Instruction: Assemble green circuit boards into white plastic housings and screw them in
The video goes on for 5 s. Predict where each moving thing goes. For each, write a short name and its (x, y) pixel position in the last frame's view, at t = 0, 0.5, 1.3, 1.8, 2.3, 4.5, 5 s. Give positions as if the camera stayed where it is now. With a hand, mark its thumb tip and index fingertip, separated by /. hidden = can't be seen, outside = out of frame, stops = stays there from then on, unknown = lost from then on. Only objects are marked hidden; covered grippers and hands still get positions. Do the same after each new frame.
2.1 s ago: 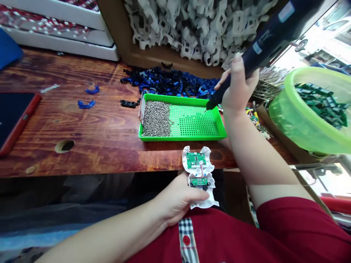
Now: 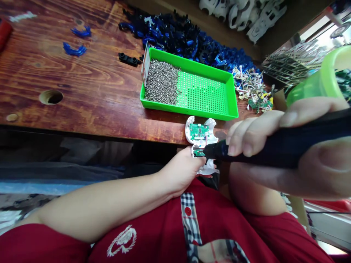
black electric screwdriver: hidden hidden outside (320, 7) outside hidden (327, 121)
left hand: (214, 162)/(216, 152) (217, 164)/(217, 154) (209, 160)/(213, 151) (209, 156)/(213, 151) (209, 156)/(213, 151) (217, 165)/(218, 153) (213, 170)/(214, 157)

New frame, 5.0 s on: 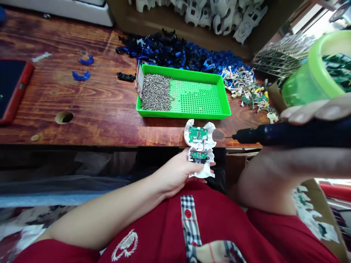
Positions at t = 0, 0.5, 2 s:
black electric screwdriver: (290, 122) (299, 120) (299, 120)
white housing with fitted boards: (200, 148) (205, 158) (207, 158)
left hand: (210, 168)/(210, 155) (213, 178)/(211, 155) (202, 182)/(205, 165)

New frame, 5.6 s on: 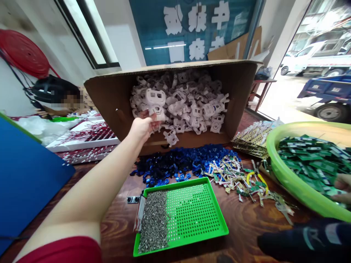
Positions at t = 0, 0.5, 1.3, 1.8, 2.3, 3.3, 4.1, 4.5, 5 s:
white plastic housing: (156, 104) (135, 190) outside outside outside outside outside (162, 262) outside
green rectangular circuit board: hidden hidden (175, 246) (171, 247) (171, 238) (171, 239) (166, 248) (163, 232) (158, 236)
left hand: (157, 115)/(153, 110) (139, 211)/(151, 187) (154, 247)/outside (141, 234)/(175, 230) (148, 232)/(180, 230) (158, 235)/(177, 229) (170, 259)/(168, 233) (166, 244)/(168, 228) outside/(163, 243)

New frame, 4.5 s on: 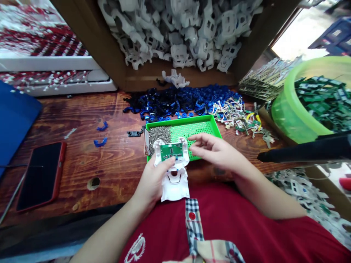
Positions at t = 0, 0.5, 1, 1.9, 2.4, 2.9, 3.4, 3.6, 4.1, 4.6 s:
white plastic housing: (173, 169) (172, 171) (172, 166) (171, 159) (169, 156) (170, 158) (167, 158) (170, 159) (173, 158) (178, 152)
green rectangular circuit board: (172, 152) (170, 154) (170, 149) (167, 144) (164, 145) (166, 144) (162, 144) (167, 143) (170, 142) (176, 142)
small blue plastic insert: hidden hidden (202, 103) (188, 145) (178, 160) (176, 163) (172, 163) (176, 164) (176, 164) (177, 158)
left hand: (177, 158)/(175, 150) (168, 170)/(174, 158) (162, 158)/(180, 156) (176, 177)/(170, 144) (184, 175)/(170, 145) (182, 175)/(169, 144) (183, 171)/(164, 143) (182, 169)/(170, 144) (183, 163)/(175, 144) (187, 160)/(186, 151)
right hand: (194, 146)/(192, 142) (217, 99)/(214, 99) (204, 102)/(207, 100) (189, 146)/(188, 142) (179, 171)/(180, 168) (181, 168)/(178, 168) (180, 177)/(172, 171) (184, 176)/(177, 169) (189, 176)/(182, 169) (226, 119)/(224, 118)

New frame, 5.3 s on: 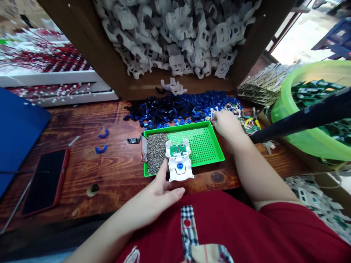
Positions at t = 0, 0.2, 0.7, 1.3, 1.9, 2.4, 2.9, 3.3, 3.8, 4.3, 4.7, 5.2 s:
narrow green board with wires: (214, 117) (216, 114) (182, 149) (179, 158) (190, 150) (192, 149) (196, 149) (198, 141) (195, 142) (190, 146) (181, 161) (183, 165)
black plastic bracket: hidden hidden hidden hidden (127, 117) (130, 126) (118, 125) (159, 153) (176, 159) (180, 163) (177, 165) (179, 170)
left hand: (180, 189)/(171, 158) (163, 194)/(161, 158) (174, 158)/(181, 147) (164, 162)/(165, 149) (133, 117)/(131, 117) (127, 129)/(133, 125) (119, 129)/(123, 125) (152, 160)/(156, 150) (172, 165)/(173, 159) (180, 167)/(177, 159) (182, 173)/(180, 166) (179, 175)/(183, 168)
right hand: (215, 121)/(214, 121) (216, 118)/(215, 118) (192, 158)/(188, 149) (192, 162)/(186, 158) (199, 157)/(197, 149) (201, 157)/(200, 148) (206, 157)/(205, 147) (206, 150)/(208, 140) (200, 154)/(202, 142) (196, 157)/(196, 147) (190, 169)/(186, 159) (191, 176)/(188, 165)

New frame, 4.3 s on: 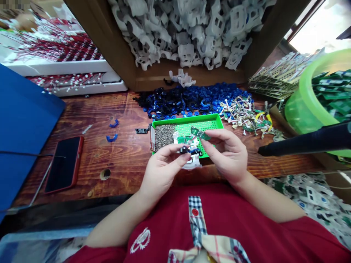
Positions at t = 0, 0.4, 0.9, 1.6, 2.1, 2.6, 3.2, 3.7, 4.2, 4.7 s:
narrow green board with wires: (200, 134) (190, 149) (192, 153) (188, 151) (188, 152) (188, 149) (194, 145) (187, 136) (192, 150) (190, 157)
black plastic bracket: (189, 150) (186, 153) (188, 157) (188, 157) (188, 158) (190, 154) (196, 151) (188, 140) (193, 155) (190, 162)
left hand: (189, 154)/(186, 147) (191, 160)/(189, 154) (188, 162)/(192, 155) (188, 159)/(193, 155) (188, 160)/(191, 157) (188, 154)/(189, 152) (183, 166)/(185, 159) (181, 172)/(177, 157) (194, 169)/(190, 153) (199, 174)/(192, 152)
right hand: (205, 146)/(206, 135) (199, 157)/(195, 147) (200, 163)/(197, 153) (197, 161)/(190, 150) (197, 162)/(192, 152) (191, 168)/(190, 148) (200, 158)/(197, 139) (191, 144)/(190, 131) (197, 163)/(193, 148) (198, 170)/(194, 155)

